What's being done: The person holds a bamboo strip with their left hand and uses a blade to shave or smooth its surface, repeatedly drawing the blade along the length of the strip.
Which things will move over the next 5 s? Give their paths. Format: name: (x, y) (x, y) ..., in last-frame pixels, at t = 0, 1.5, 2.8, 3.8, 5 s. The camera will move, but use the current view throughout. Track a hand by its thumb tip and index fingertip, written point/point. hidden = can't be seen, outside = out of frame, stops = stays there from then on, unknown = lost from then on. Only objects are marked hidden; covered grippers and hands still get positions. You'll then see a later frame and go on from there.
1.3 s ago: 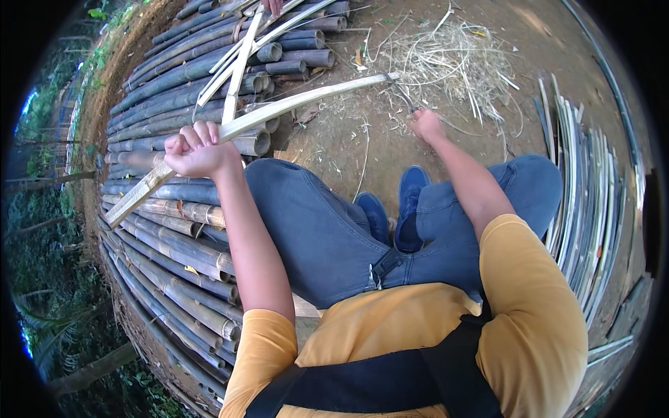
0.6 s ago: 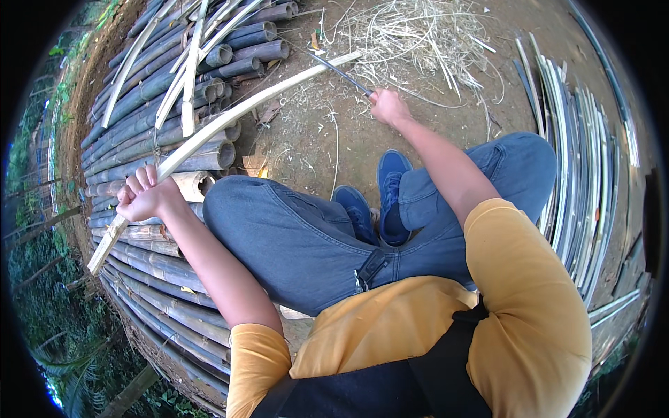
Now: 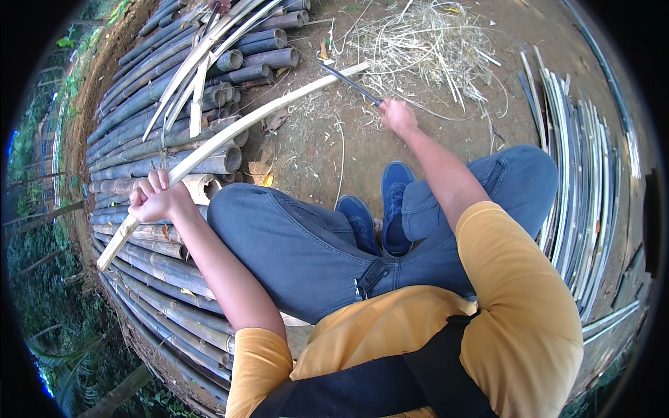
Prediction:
long split bamboo strip: (228, 134) (220, 143) (221, 141) (198, 147) (134, 187)
machete with orange handle: (359, 89) (371, 82) (383, 83) (408, 70) (406, 71)
left hand: (135, 194)/(146, 201) (140, 198)/(150, 203) (139, 197)/(149, 202) (134, 182)/(147, 187) (82, 195)/(95, 202)
right hand: (384, 109)/(386, 107) (394, 101)/(396, 99) (396, 97)/(398, 98) (428, 78)/(436, 77) (420, 83)/(427, 87)

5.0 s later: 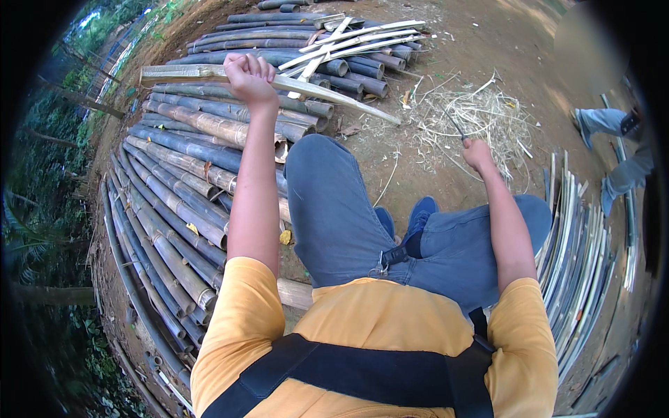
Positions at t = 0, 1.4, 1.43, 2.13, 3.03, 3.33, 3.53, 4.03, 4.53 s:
long split bamboo strip: (280, 82) (277, 89) (278, 89) (285, 65) (297, 73) (295, 78) (295, 79) (298, 67) (295, 87)
machete with orange handle: (459, 130) (376, 122) (376, 122) (439, 160) (423, 159) (424, 158) (423, 157) (429, 158) (421, 158)
left hand: (238, 56)/(244, 67) (240, 67)/(246, 78) (241, 66)/(247, 78) (216, 56)/(255, 41) (195, 51)/(244, 50) (187, 61)/(233, 59) (185, 61)/(232, 59) (196, 50)/(238, 33) (214, 53)/(239, 62)
right hand: (465, 141)/(469, 147) (390, 155)/(393, 157) (392, 155)/(394, 158) (434, 173)/(432, 181) (426, 173)/(429, 177) (430, 170)/(435, 174) (430, 168)/(435, 173) (434, 170)/(438, 178) (429, 171)/(432, 176)

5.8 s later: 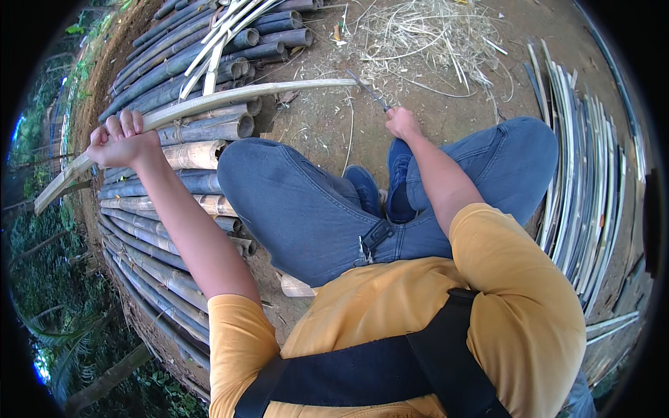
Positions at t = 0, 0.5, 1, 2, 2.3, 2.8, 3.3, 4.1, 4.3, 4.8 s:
long split bamboo strip: (188, 108) (192, 112) (193, 111) (173, 120) (177, 118) (147, 128) (152, 127) (165, 100) (164, 104) (159, 102)
machete with orange handle: (376, 97) (381, 104) (390, 105) (401, 79) (433, 54) (383, 116) (423, 68) (395, 110) (415, 79) (346, 108)
long thin bamboo sliver: (351, 138) (351, 138) (351, 138) (351, 138) (351, 138) (351, 138) (368, 94) (358, 77) stops
left hand: (99, 133)/(110, 145) (100, 137)/(111, 148) (102, 137)/(111, 149) (92, 150)/(105, 156) (97, 151)/(110, 155) (75, 167)/(87, 175) (75, 179)/(84, 186) (86, 148)/(96, 152) (90, 149)/(100, 151) (90, 152)/(104, 155)
right hand: (392, 118)/(395, 119) (392, 118)/(395, 119) (401, 121)/(407, 122) (412, 88)/(415, 100) (442, 74)/(443, 79) (417, 123)/(412, 119) (443, 92)/(442, 87) (429, 120)/(424, 114) (433, 102)/(432, 96) (372, 119)/(371, 117)

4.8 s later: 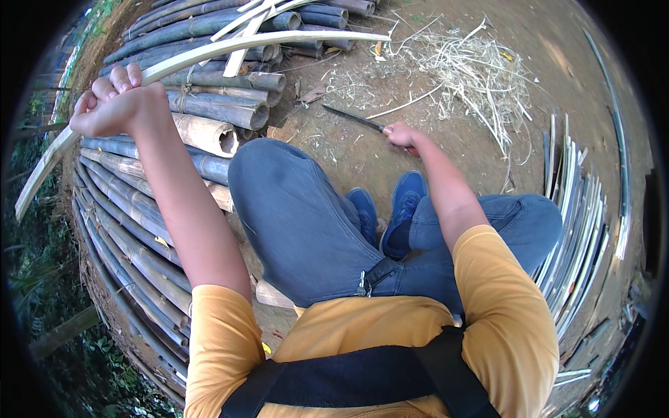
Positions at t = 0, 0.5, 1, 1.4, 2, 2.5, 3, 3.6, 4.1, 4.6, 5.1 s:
long split bamboo strip: (188, 57) (190, 55) (197, 58) (210, 41) (204, 49) (253, 48) (246, 41) (242, 62) (243, 62) (258, 65) (270, 73)
machete with orange handle: (368, 123) (421, 98) (368, 102) (402, 97) (420, 100) (460, 101) (434, 106) (432, 90) (433, 74) (466, 87) (479, 104)
left hand: (85, 98)/(100, 106) (93, 89)/(110, 97) (92, 89)/(109, 97) (93, 87)/(110, 89) (92, 92)/(109, 95) (122, 76)/(138, 81) (99, 86)/(115, 97) (107, 95)/(123, 102) (111, 92)/(126, 97) (133, 72)/(146, 82) (172, 60)/(189, 72)
right hand: (391, 143)/(390, 140) (429, 128)/(431, 124) (376, 127)/(379, 123) (409, 126)/(410, 121) (446, 126)/(447, 125) (467, 117)/(467, 126) (460, 121)/(462, 122) (444, 111)/(446, 110) (439, 93)/(436, 96) (470, 103)/(472, 106) (485, 119)/(487, 122)

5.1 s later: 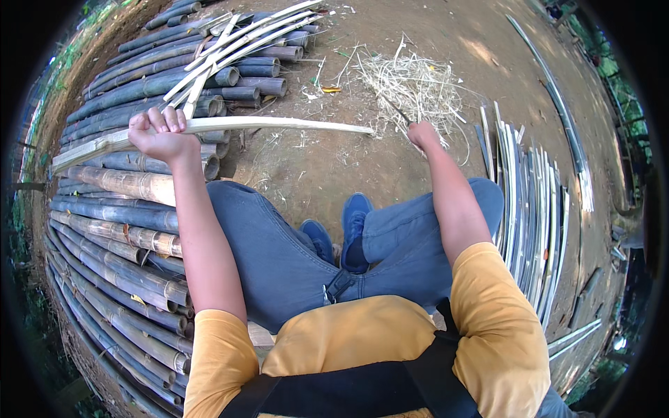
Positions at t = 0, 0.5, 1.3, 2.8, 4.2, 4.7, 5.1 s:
machete with orange handle: (405, 117) (358, 137) (348, 164) (324, 145) (356, 139) (376, 149) (379, 149)
left hand: (139, 117)/(153, 127) (141, 128)/(151, 138) (140, 131)/(151, 143) (136, 129)/(150, 137) stops
right hand: (413, 129)/(416, 132) (372, 153)/(379, 156) (347, 180)/(356, 181) (346, 173)/(350, 172) (359, 157)/(362, 159) (379, 162)/(380, 164) (379, 162)/(380, 166)

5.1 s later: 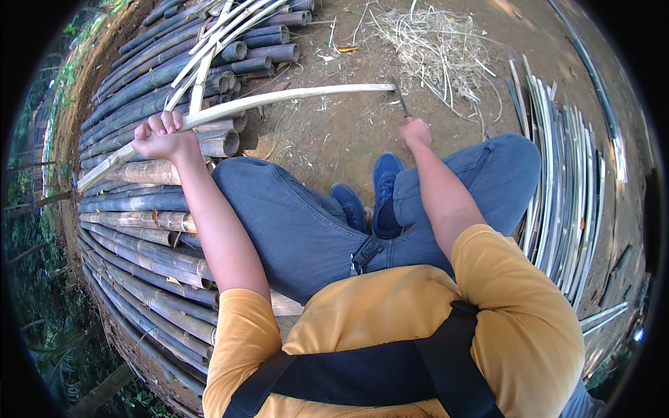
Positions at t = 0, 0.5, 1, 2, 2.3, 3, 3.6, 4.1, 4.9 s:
long split bamboo strip: (232, 107) (233, 108) (233, 107) (231, 110) (225, 107) (206, 102) (205, 114) stops
machete with orange handle: (403, 106) (400, 104) (396, 107) (405, 113) (380, 100) (381, 120) (364, 100) (382, 101) (382, 101)
left hand: (137, 130)/(152, 134) (141, 130)/(153, 136) (142, 130)/(155, 136) (143, 132)/(157, 139) (144, 123)/(157, 133) (147, 101)/(161, 106) (146, 115)/(160, 118) (141, 120)/(156, 121) (140, 126)/(155, 125)
right hand: (404, 120)/(407, 123) (405, 123)/(408, 126) (403, 124)/(407, 127) (410, 131)/(412, 135) (393, 123)/(396, 124) (383, 149)/(387, 152) (384, 122)/(391, 125) (387, 117)/(390, 119) (393, 123)/(396, 122)

